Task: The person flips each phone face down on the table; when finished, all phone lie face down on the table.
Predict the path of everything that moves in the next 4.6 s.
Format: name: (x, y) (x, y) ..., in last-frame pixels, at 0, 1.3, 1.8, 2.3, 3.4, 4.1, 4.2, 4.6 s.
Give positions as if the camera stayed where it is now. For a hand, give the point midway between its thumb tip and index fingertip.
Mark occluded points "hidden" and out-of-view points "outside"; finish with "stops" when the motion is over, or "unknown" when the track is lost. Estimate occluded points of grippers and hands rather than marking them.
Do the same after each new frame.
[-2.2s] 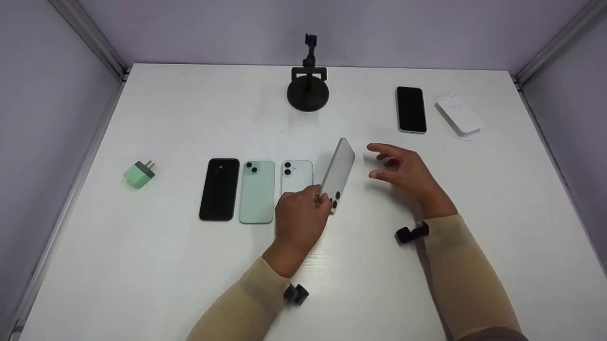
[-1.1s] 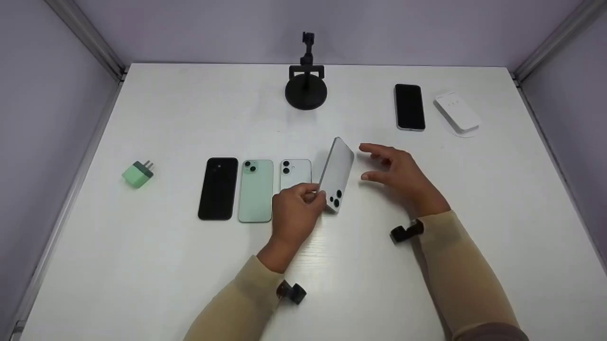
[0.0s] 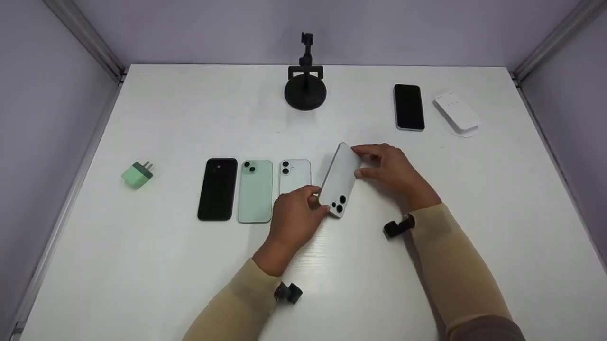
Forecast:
light blue phone: (409, 107) (409, 107) (408, 106) (399, 135) (385, 187) stops
left hand: (325, 196) (334, 211) (333, 210) (333, 210) (380, 209) (380, 206) stops
right hand: (354, 160) (351, 162) (401, 123) (396, 161) (392, 206) (400, 160) stops

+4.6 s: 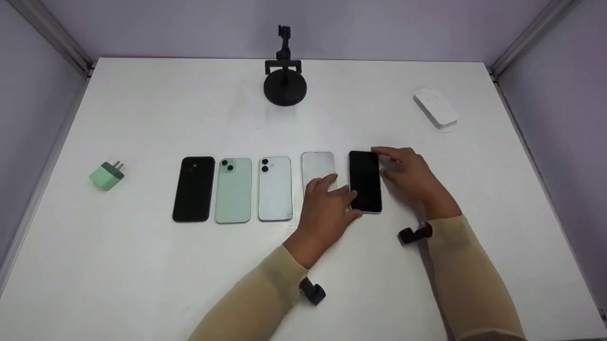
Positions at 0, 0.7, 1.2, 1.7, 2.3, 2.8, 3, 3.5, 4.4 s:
left hand: (358, 201) (359, 202) (358, 200) (370, 204) (360, 202) (358, 202) (356, 202) (355, 201) (373, 197)

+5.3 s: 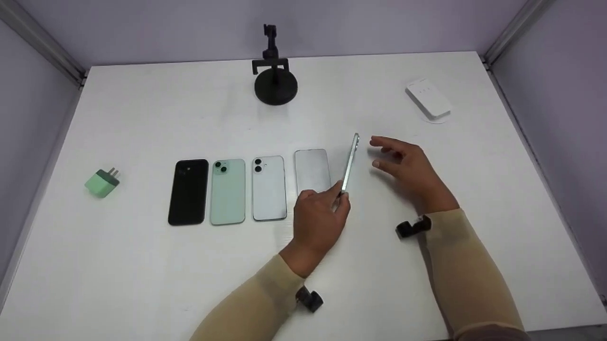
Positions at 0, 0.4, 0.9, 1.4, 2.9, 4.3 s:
light blue phone: (349, 169) (352, 170) (357, 174) stops
left hand: (344, 186) (342, 186) (346, 188) (350, 197) (354, 201) (314, 169)
right hand: (371, 151) (364, 151) (365, 151) (365, 154) (359, 151) (368, 142)

